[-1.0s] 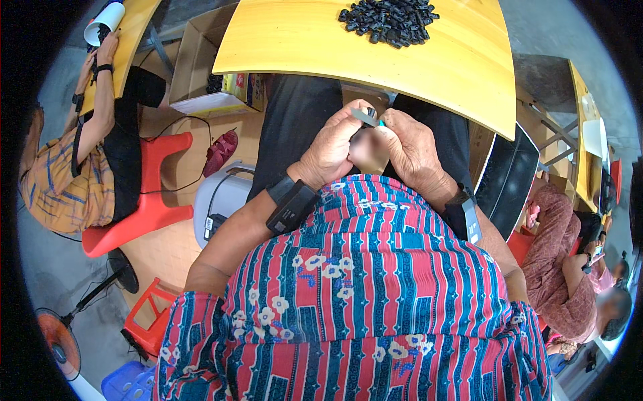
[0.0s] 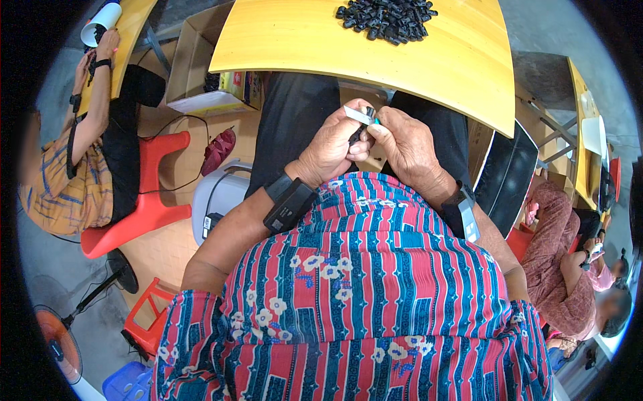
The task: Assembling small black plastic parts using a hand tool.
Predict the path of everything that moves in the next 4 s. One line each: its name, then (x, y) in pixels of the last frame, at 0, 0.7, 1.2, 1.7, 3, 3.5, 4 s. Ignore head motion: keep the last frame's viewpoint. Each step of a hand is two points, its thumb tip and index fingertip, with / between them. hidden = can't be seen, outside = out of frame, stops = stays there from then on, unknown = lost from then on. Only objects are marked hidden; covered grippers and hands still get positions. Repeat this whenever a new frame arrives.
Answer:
small knife with teal handle: (371, 120) (386, 107) (373, 122) (372, 122) (372, 116) (377, 116) (396, 113)
right hand: (371, 129)/(382, 130) (393, 113)/(387, 125) (375, 130)/(386, 131) (374, 129)/(386, 131) (373, 124)/(386, 126) (379, 124)/(391, 127) (380, 119)/(384, 102)

